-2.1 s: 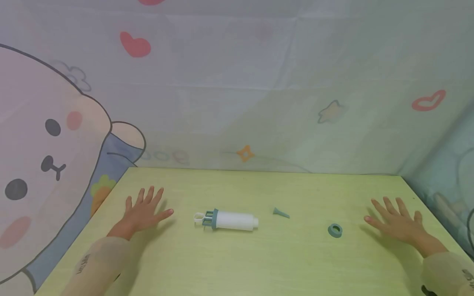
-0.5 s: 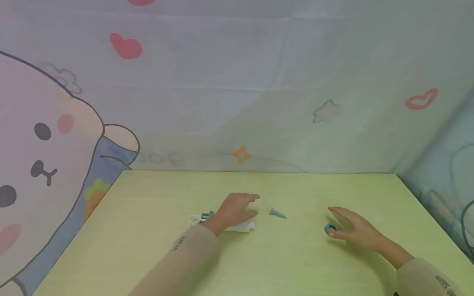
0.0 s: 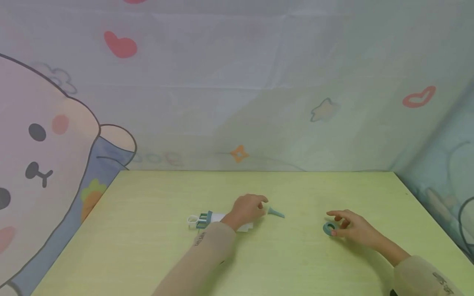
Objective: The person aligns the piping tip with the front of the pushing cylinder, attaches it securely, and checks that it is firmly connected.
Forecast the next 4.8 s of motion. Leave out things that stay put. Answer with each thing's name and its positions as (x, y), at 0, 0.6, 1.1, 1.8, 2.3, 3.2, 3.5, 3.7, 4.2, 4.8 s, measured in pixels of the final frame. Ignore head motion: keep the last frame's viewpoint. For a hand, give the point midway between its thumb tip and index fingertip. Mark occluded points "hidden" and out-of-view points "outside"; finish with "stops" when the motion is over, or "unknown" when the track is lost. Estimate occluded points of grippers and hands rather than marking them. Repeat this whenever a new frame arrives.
narrow teal piping tip: (276, 213) (277, 214) (279, 214) (280, 217) (282, 221) (284, 227) (287, 227) (287, 227) (289, 227) (287, 232)
teal screw-on ring: (330, 229) (330, 228) (330, 229) (319, 219) (304, 221) (288, 227) (284, 227) (284, 228) (283, 229) (279, 232)
left hand: (263, 203) (268, 207) (269, 208) (271, 212) (272, 216) (275, 222) (275, 223) (276, 224) (275, 225) (272, 226)
right hand: (321, 217) (320, 221) (320, 221) (311, 213) (298, 217) (283, 222) (280, 223) (279, 223) (278, 223) (275, 227)

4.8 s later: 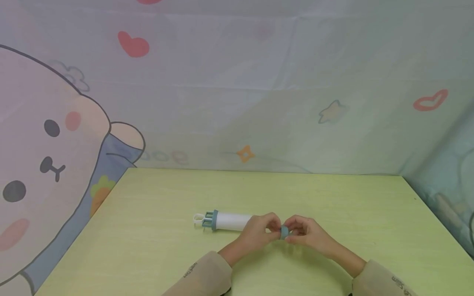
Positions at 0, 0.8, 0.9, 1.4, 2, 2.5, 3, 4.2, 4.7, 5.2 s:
white piping cylinder with teal plunger handle: (226, 221) (226, 221) (226, 221) (228, 221) (228, 221) (237, 226) (241, 229) stops
teal screw-on ring: (284, 233) (286, 232) (287, 232) (287, 232) (287, 230) (281, 228) (277, 231) stops
left hand: (278, 227) (261, 224) (256, 223) (239, 219) (239, 218) (248, 223) (252, 226) stops
right hand: (280, 227) (281, 227) (282, 227) (282, 227) (283, 226) (277, 223) (272, 226) (273, 224) (274, 219) (272, 226)

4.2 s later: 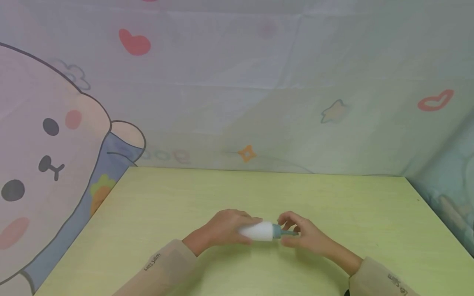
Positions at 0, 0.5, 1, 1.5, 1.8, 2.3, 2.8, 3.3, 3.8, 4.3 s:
white piping cylinder with teal plunger handle: (241, 230) (242, 231) (242, 232) (241, 232) (242, 232) (242, 232) (244, 236) (249, 222) (259, 213) (261, 210)
narrow teal piping tip: (288, 233) (289, 233) (289, 235) (287, 234) (289, 235) (288, 235) (289, 240) (289, 225) (294, 215) (294, 212)
teal screw-on ring: (276, 231) (278, 232) (277, 233) (277, 233) (277, 233) (278, 235) (279, 239) (281, 225) (287, 214) (287, 211)
left hand: (254, 227) (254, 227) (254, 228) (253, 228) (254, 228) (254, 229) (255, 232) (258, 221) (266, 212) (266, 207)
right hand: (274, 225) (275, 219) (273, 227) (272, 228) (272, 225) (273, 230) (275, 235) (275, 222) (281, 212) (282, 208)

